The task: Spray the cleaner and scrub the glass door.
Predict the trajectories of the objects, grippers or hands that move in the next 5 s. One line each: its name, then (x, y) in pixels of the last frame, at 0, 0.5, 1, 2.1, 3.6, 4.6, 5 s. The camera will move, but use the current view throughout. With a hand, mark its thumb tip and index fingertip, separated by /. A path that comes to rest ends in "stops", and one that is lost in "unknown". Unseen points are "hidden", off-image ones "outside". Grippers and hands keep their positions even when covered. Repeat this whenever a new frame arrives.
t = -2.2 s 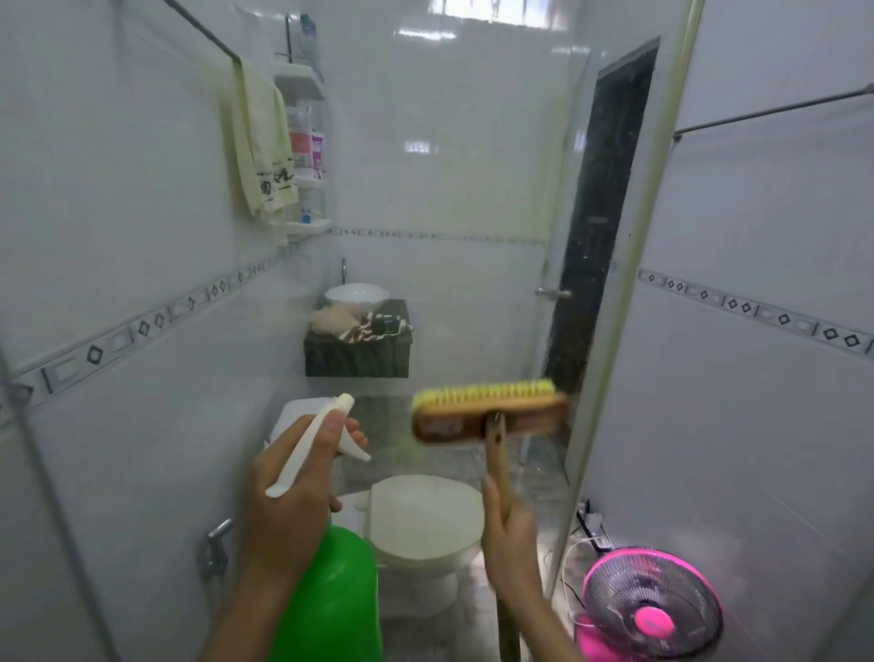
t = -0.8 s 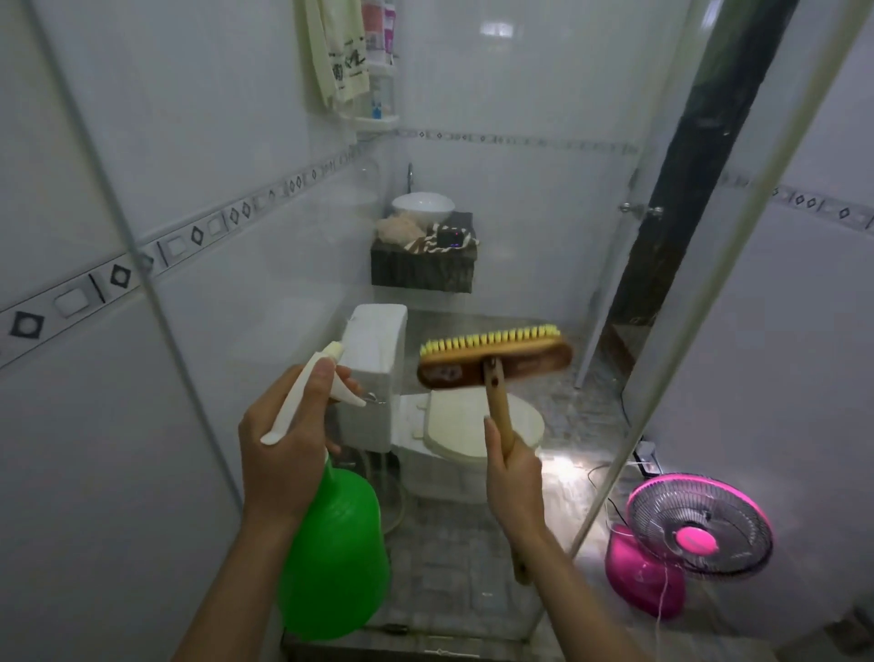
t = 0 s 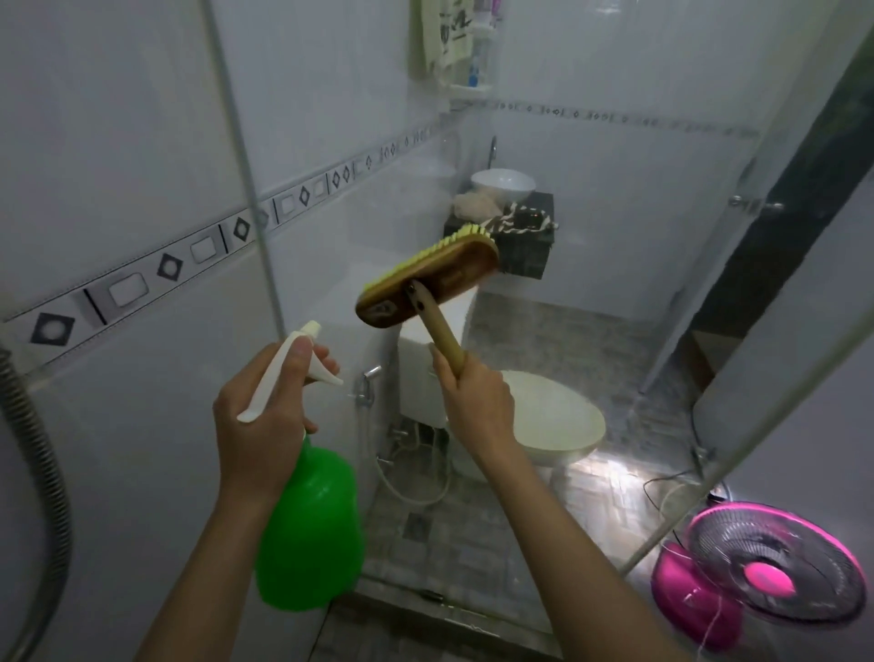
green spray bottle: (311, 502) (274, 488) (251, 479) (361, 492) (555, 567) (498, 568) (466, 567)
wooden scrub brush with yellow bristles: (437, 321) (356, 293) (369, 307) (543, 369) (707, 461) (737, 444) (685, 458)
left hand: (294, 338)/(325, 350) (245, 338)/(282, 350) (214, 329)/(252, 340) (359, 342)/(384, 360) (564, 420)/(597, 447) (525, 504)/(541, 508) (485, 500)/(502, 506)
right hand: (437, 355)/(447, 374) (353, 321)/(366, 353) (375, 336)/(396, 357) (535, 394)/(534, 422) (707, 497)/(684, 482) (727, 453)/(728, 438) (672, 469)/(668, 456)

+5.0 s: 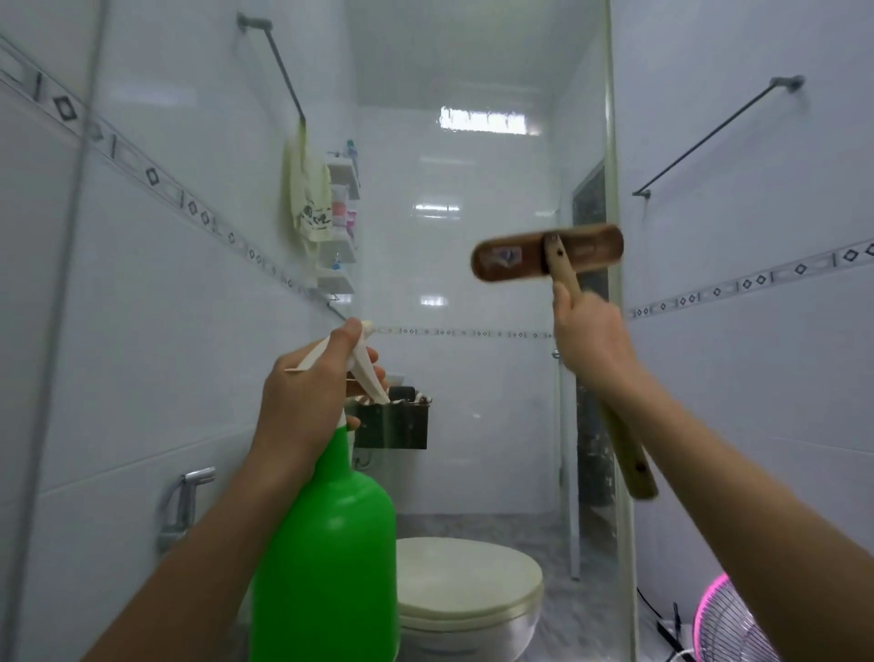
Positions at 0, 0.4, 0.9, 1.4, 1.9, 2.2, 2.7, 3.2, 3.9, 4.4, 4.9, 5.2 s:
green spray bottle: (330, 532) (312, 537) (195, 522) (61, 488) (37, 485) (19, 492) outside outside outside outside (53, 482) (80, 522)
wooden scrub brush with yellow bristles: (563, 276) (521, 263) (436, 259) (381, 232) (333, 219) (320, 288) (239, 253) (192, 218) (224, 370) (302, 469) (377, 456) (415, 455)
left hand: (348, 318)/(378, 354) (337, 333)/(358, 380) (263, 321)/(287, 362) (129, 272)/(165, 307) (107, 274)/(144, 313) (92, 265)/(132, 306) (21, 224)/(67, 269) outside/(13, 238) outside/(0, 228) (40, 241)/(80, 287) (112, 270)/(151, 311) (157, 306)/(190, 342)
right hand: (555, 283)/(556, 311) (511, 267)/(518, 308) (427, 266)/(446, 299) (369, 236)/(395, 272) (325, 229)/(350, 262) (314, 303)/(343, 332) (230, 260)/(261, 288) (185, 226)/(221, 249) (213, 393)/(247, 412) (286, 498)/(326, 517) (363, 477)/(384, 509) (404, 475)/(414, 510)

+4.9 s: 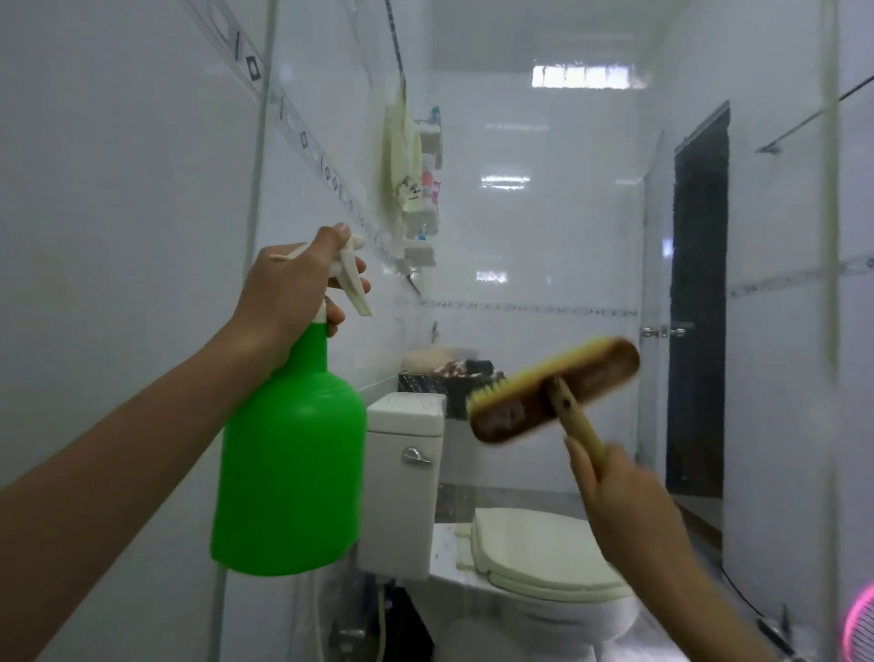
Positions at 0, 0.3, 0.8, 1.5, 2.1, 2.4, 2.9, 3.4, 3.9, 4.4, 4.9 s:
green spray bottle: (296, 423) (325, 462) (358, 506) (521, 561) outside outside outside outside outside outside outside
wooden scrub brush with yellow bristles: (574, 420) (613, 422) (699, 473) (758, 335) (823, 460) (841, 443) (816, 284) (784, 471) (722, 500) (624, 480) (560, 494)
left hand: (341, 221)/(365, 264) (381, 257)/(400, 296) (416, 284)/(439, 328) (558, 327)/(579, 368) (588, 476)/(619, 506) (644, 487)/(667, 517) (637, 445)/(657, 468) (572, 529)/(601, 554) (527, 578)/(559, 603) (464, 598)/(498, 624) (392, 606)/(429, 625)
right hand: (565, 441)/(581, 474) (605, 441)/(611, 478) (697, 492)/(697, 535) (745, 335)/(742, 390) (814, 476)/(787, 481) (821, 448)/(793, 478) (818, 282)/(802, 299) (771, 481)/(764, 527) (715, 514)/(716, 549) (615, 503)/(625, 524) (553, 522)/(564, 544)

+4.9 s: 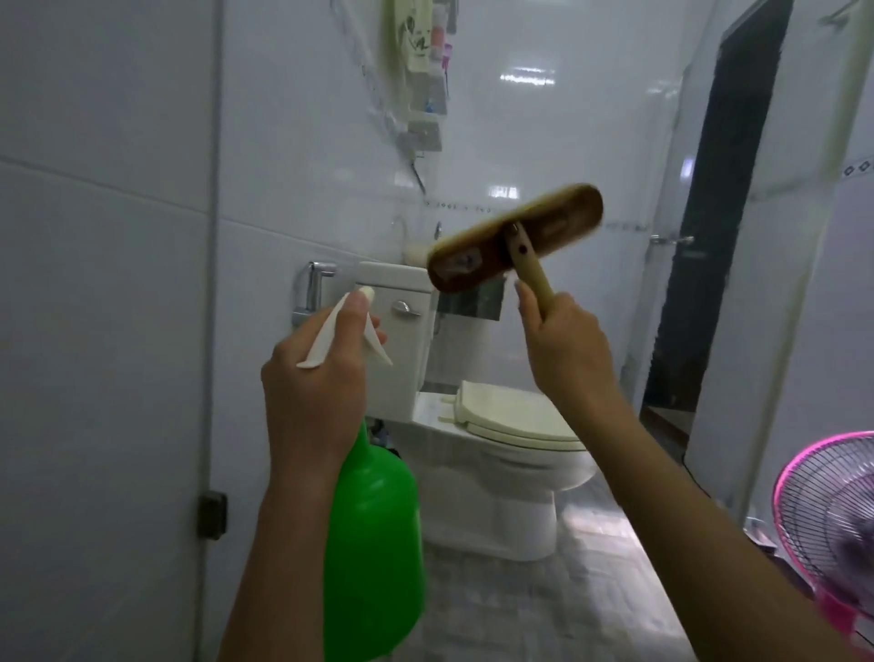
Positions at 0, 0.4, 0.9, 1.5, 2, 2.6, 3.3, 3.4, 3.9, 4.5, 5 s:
green spray bottle: (369, 502) (344, 514) (281, 515) (242, 514) (241, 510) (200, 510) (162, 510) (151, 518) (137, 538) (101, 572) (122, 577)
wooden scrub brush with yellow bristles: (530, 270) (522, 362) (459, 330) (403, 277) (388, 281) (373, 309) (399, 346) (392, 338) (416, 419) (319, 448) (297, 484)
left hand: (350, 291)/(386, 324) (321, 315)/(354, 358) (259, 306)/(294, 338) (210, 307)/(251, 333) (200, 300)/(245, 326) (153, 305)/(205, 331) (176, 349)/(195, 345) (181, 345)/(200, 344) (145, 354)/(169, 353) (143, 359)/(170, 370) (169, 370)/(197, 381)
right hand: (520, 290)/(529, 323) (517, 384)/(532, 409) (446, 344)/(467, 375) (398, 298)/(429, 323) (384, 301)/(419, 322) (371, 330)/(405, 347) (395, 370)/(433, 384) (382, 359)/(420, 376) (403, 437)/(425, 453) (311, 472)/(344, 484) (288, 507)/(319, 520)

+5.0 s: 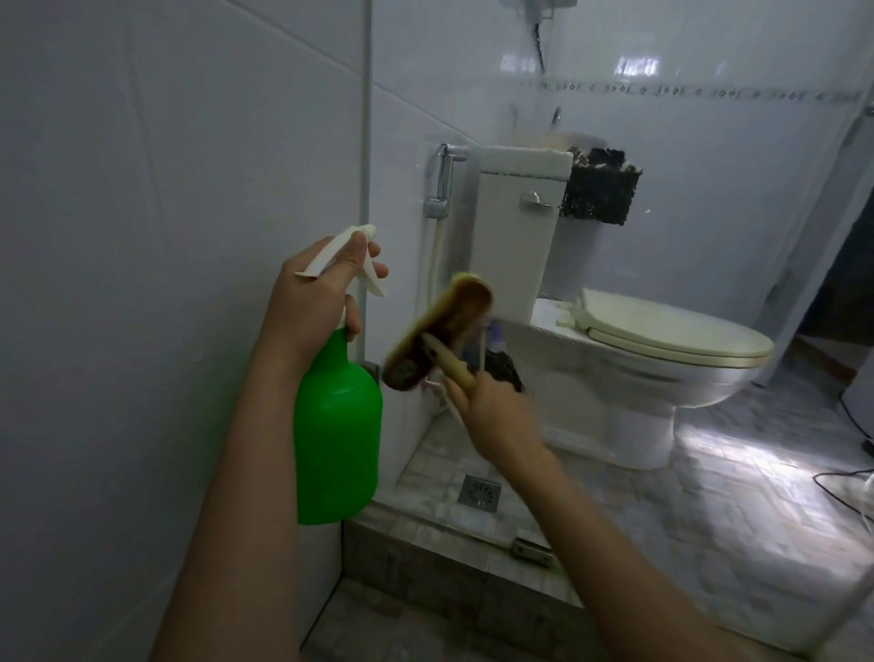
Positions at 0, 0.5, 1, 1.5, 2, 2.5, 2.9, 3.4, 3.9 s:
green spray bottle: (336, 407) (369, 402) (409, 412) (472, 424) (543, 442) (612, 459) (637, 465) (654, 466) (657, 513)
wooden scrub brush with yellow bristles: (448, 360) (548, 337) (611, 362) (693, 364) (820, 403) outside outside outside outside
left hand: (356, 231)/(378, 244) (395, 238)/(413, 251) (436, 255)/(456, 264) (515, 269)/(531, 269) (594, 291)/(620, 302) (679, 313)/(691, 324) (708, 320)/(720, 326) (719, 326)/(742, 333) (734, 364)/(750, 378)
right hand: (443, 378)/(466, 395) (531, 351)/(532, 390) (593, 375)/(592, 417) (672, 367)/(655, 412) (798, 399)/(791, 460) outside outside/(857, 563) outside outside

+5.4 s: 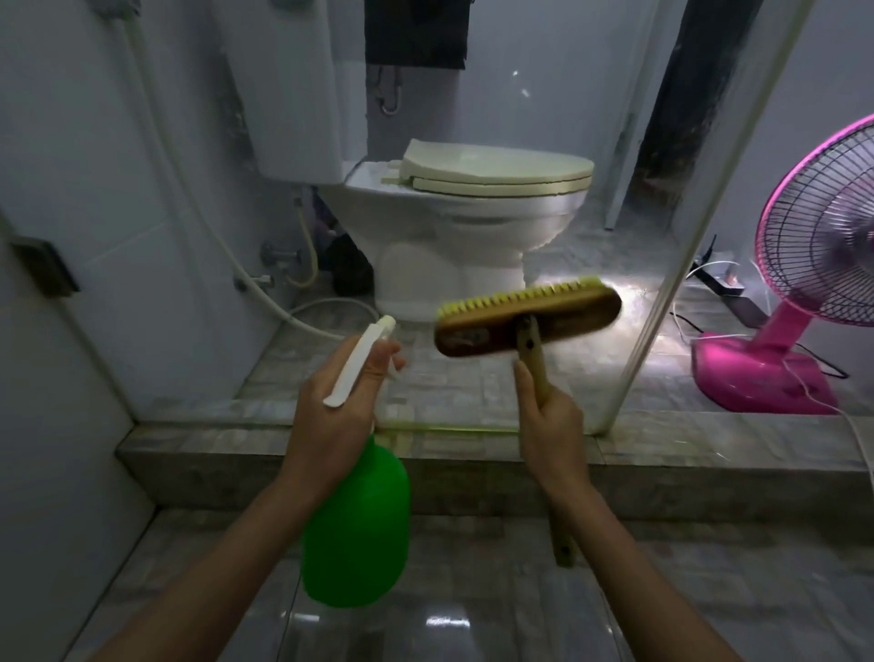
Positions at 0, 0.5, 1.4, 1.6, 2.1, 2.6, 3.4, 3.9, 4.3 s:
green spray bottle: (359, 491) (324, 519) (306, 551) (320, 551) (339, 552) (343, 541) (227, 567) (155, 593) (63, 643)
wooden scrub brush with yellow bristles: (533, 359) (465, 334) (540, 390) (586, 344) (599, 378) (576, 389) (438, 365) (348, 387) (312, 442)
left hand: (375, 339)/(400, 345) (320, 349)/(351, 353) (317, 381)/(349, 377) (338, 382)/(369, 382) (363, 390)/(388, 387) (358, 392)/(384, 400) (221, 402)/(257, 405) (140, 419)/(178, 415) (46, 459)/(104, 459)
right hand: (517, 371)/(519, 418) (450, 351)/(456, 401) (524, 396)/(521, 447) (569, 345)/(562, 403) (584, 384)/(573, 432) (559, 394)/(552, 444) (421, 375)/(426, 426) (331, 395)/(340, 444) (298, 451)/(313, 494)

